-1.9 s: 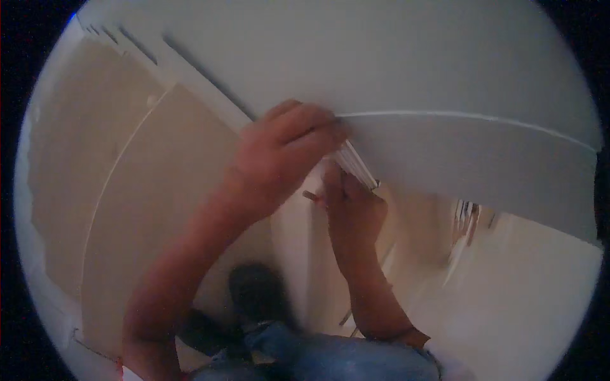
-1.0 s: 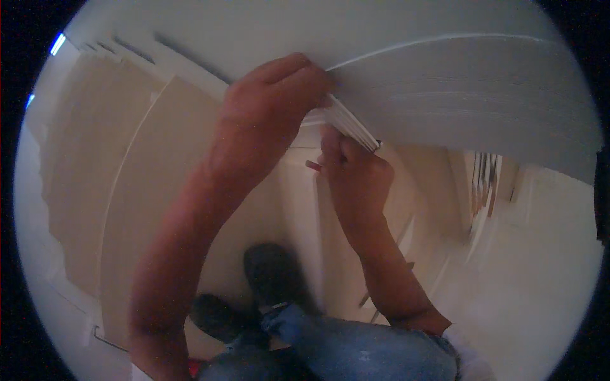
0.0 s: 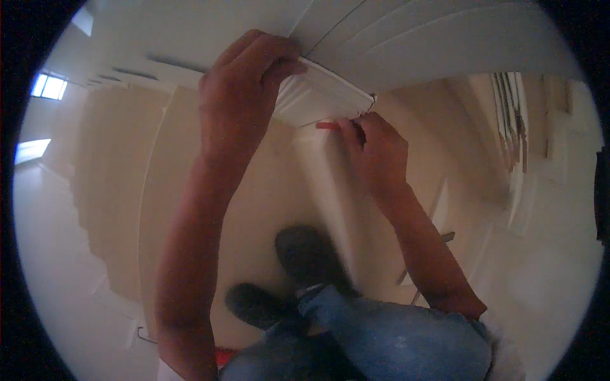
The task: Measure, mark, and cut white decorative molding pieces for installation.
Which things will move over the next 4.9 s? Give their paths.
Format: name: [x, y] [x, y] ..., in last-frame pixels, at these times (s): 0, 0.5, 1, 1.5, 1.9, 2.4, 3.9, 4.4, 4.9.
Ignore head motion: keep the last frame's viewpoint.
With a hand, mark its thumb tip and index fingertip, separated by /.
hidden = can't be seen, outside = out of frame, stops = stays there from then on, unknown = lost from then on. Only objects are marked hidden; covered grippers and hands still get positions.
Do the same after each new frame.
red pencil: [329, 126] [344, 148] [339, 146] [344, 165] [318, 141] [338, 146] [374, 156] [378, 211] [422, 258]
small triangular white molding piece: [368, 109] [382, 129] [370, 113] [363, 125] [337, 98] [361, 110] [373, 203] [354, 221] [357, 233]
left hand: [291, 62]/[290, 54] [325, 92]/[323, 80] [309, 70]/[309, 61] [302, 90]/[301, 84] [250, 63]/[246, 57] [271, 65]/[267, 57] [366, 217]/[359, 199] [348, 230]/[340, 215] [354, 239]/[348, 225]
right hand: [344, 123]/[355, 125] [359, 145]/[373, 148] [353, 140]/[369, 128] [353, 154]/[369, 143] [326, 134]/[342, 123] [350, 142]/[367, 132] [371, 176]/[376, 156] [386, 224]/[386, 213] [417, 266]/[423, 262]

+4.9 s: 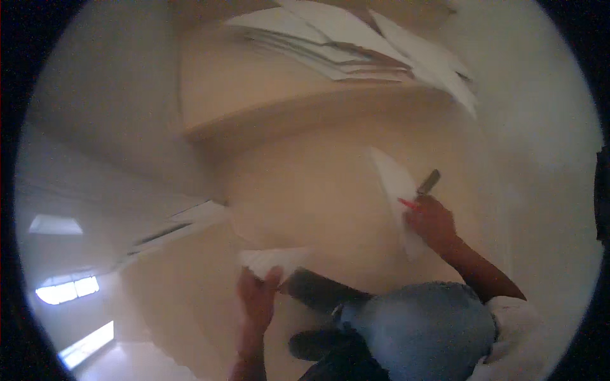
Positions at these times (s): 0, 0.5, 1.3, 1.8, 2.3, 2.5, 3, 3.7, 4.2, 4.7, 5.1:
red pencil: [410, 205] [412, 184] [414, 210] [402, 214] [418, 270] [441, 276] [429, 290] [406, 210] [406, 198] [406, 194] [412, 175]
small triangular white molding piece: [276, 260] [275, 227] [229, 333] [340, 357] [423, 337] [435, 336] [417, 336] [417, 333] [350, 250] [328, 197] [322, 202]
long angled white molding piece: [396, 190] [396, 190] [396, 190] [396, 190] [396, 190] [396, 190] [396, 190] [396, 190] [402, 164] [398, 173] [413, 156]
left hand: [271, 270]/[265, 260] [265, 239]/[273, 237] [236, 343]/[227, 332] [346, 369]/[335, 356] [429, 342]/[423, 338] [440, 341]/[432, 342] [426, 334]/[417, 346] [429, 327]/[413, 336] [353, 250]/[333, 255] [328, 201]/[314, 193] [320, 204]/[302, 205]
right hand: [410, 218]/[417, 206] [415, 189]/[414, 180] [418, 214]/[421, 206] [405, 223]/[407, 214] [425, 270]/[421, 268] [445, 280]/[440, 286] [434, 295]/[428, 292] [401, 223]/[411, 210] [400, 221]/[403, 196] [403, 218]/[406, 191] [415, 191]/[412, 180]

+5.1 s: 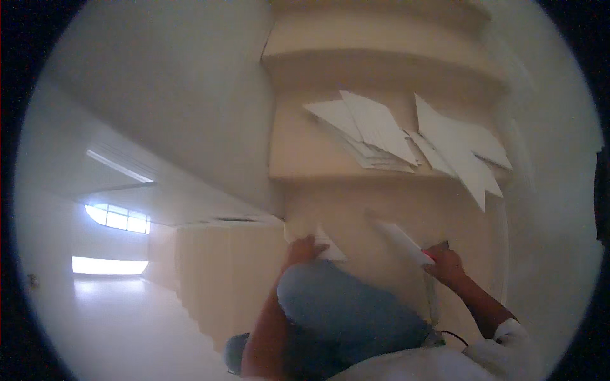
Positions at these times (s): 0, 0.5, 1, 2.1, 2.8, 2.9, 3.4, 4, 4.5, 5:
red pencil: [430, 253] [363, 218] [350, 207] [322, 231] [395, 247] [421, 252] [438, 251] [465, 208] [319, 222] [306, 207]
long angled white molding piece: [402, 242] [340, 219] [259, 192] [246, 187] [251, 192] [256, 195] [262, 183] [264, 179] [260, 182] [259, 180]
metal try square: [431, 284] [431, 284] [431, 284] [431, 284] [431, 284] [423, 277] [428, 269] [440, 193] [300, 172] [287, 167]
left hand: [326, 249]/[312, 243] [331, 231]/[325, 212] [266, 199]/[260, 205] [252, 195]/[245, 199] [262, 201]/[252, 213] [264, 206]/[251, 218] [271, 195]/[262, 205] [273, 193]/[265, 207] stops
right hand: [424, 272]/[428, 258] [383, 213]/[379, 201] [347, 204]/[351, 197] [320, 234]/[320, 236] [403, 252]/[402, 239] [427, 254]/[424, 244] [445, 244]/[440, 238] [444, 182]/[443, 174] [330, 212]/[317, 204] [314, 202]/[300, 186]

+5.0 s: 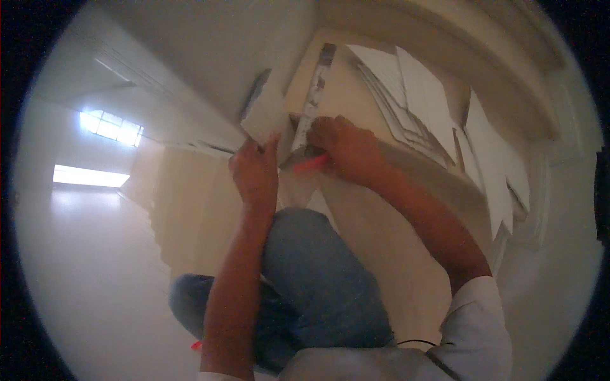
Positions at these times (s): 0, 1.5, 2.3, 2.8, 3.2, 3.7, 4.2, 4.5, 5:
red pencil: [313, 164] [295, 123] [296, 125] [301, 129] [306, 128] [311, 122] [318, 128] [334, 123] [316, 124]
long angled white molding piece: [267, 114] [237, 102] [237, 106] [237, 111] [243, 111] [248, 106] [258, 109] [267, 109] [251, 108]
metal try square: [311, 110] [277, 104] [283, 103] [280, 109] [286, 110] [291, 104] [299, 113] [320, 105] [300, 105]
left hand: [278, 136]/[262, 152] [254, 124]/[237, 135] [253, 143]/[248, 150] [252, 155]/[250, 152] [261, 155]/[257, 150] [276, 130]/[270, 145] [277, 140]/[272, 149] [293, 150]/[288, 143] [271, 141]/[271, 147]
right hand: [324, 161]/[313, 137] [299, 114]/[282, 94] [305, 114]/[287, 95] [314, 115]/[289, 95] [317, 115]/[295, 97] [322, 110]/[300, 91] [325, 116]/[307, 98] [338, 112]/[322, 95] [326, 114]/[308, 93]

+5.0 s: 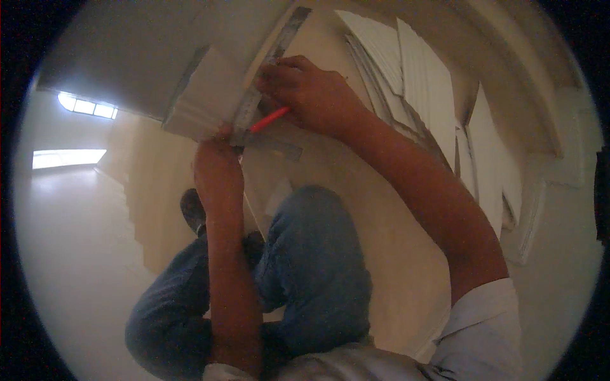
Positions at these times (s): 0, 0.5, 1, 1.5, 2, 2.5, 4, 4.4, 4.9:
red pencil: [273, 117] [259, 119] [239, 118] [224, 82] [277, 104] [278, 97] [295, 70] [294, 71] [331, 57]
long angled white molding piece: [205, 99] [194, 101] [194, 103] [176, 104] [191, 104] [204, 99] [217, 71] [218, 73] [217, 76]
metal try square: [251, 100] [242, 99] [235, 96] [220, 89] [236, 80] [248, 74] [254, 57] stops
left hand: [225, 135]/[227, 138] [225, 125]/[230, 139] [220, 142]/[220, 141] [206, 126]/[210, 141] [220, 123]/[226, 139] [237, 114]/[240, 127] [254, 87]/[253, 100] [254, 89]/[253, 100] [250, 90]/[248, 98]
right hand: [285, 105]/[264, 83] [273, 106]/[248, 84] [255, 106]/[233, 83] [219, 82]/[224, 59] [247, 95]/[239, 92] [264, 89]/[255, 93] [283, 62]/[269, 66] [275, 81]/[270, 64] [302, 59]/[288, 64]

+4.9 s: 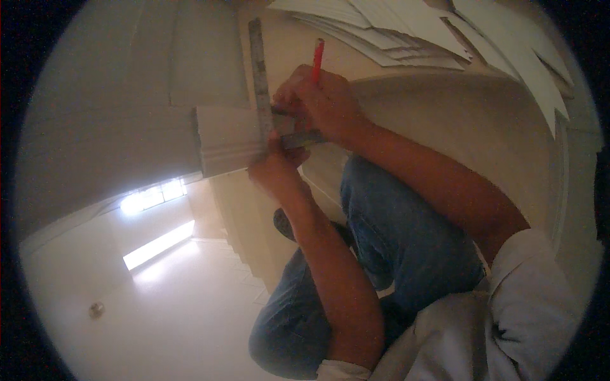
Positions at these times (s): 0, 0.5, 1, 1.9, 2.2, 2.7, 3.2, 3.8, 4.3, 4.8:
red pencil: [316, 65] [250, 84] [296, 138] [467, 170] [356, 132] [300, 132] [305, 129] [344, 138] [357, 149] [343, 152]
long angled white molding piece: [240, 139] [230, 140] [232, 157] [235, 154] [237, 148] [214, 164] [219, 161] [268, 168] [281, 179] [264, 186]
metal try square: [263, 98] [256, 100] [268, 107] [448, 180] stops
left hand: [275, 133]/[280, 138] [270, 129]/[279, 140] [263, 149]/[287, 157] [248, 162]/[261, 183] [259, 153]/[262, 178] [232, 158]/[252, 184] [244, 153]/[261, 178] [296, 163]/[304, 186] [309, 173]/[316, 196] [293, 180]/[304, 203]
right hand: [293, 86]/[287, 95] [258, 103]/[265, 99] [325, 159]/[314, 136] [466, 176]/[460, 163] [350, 119]/[331, 131] [298, 116]/[277, 129] [287, 124]/[278, 120] [327, 130]/[317, 128] [340, 141]/[329, 138] [325, 144]/[313, 146]

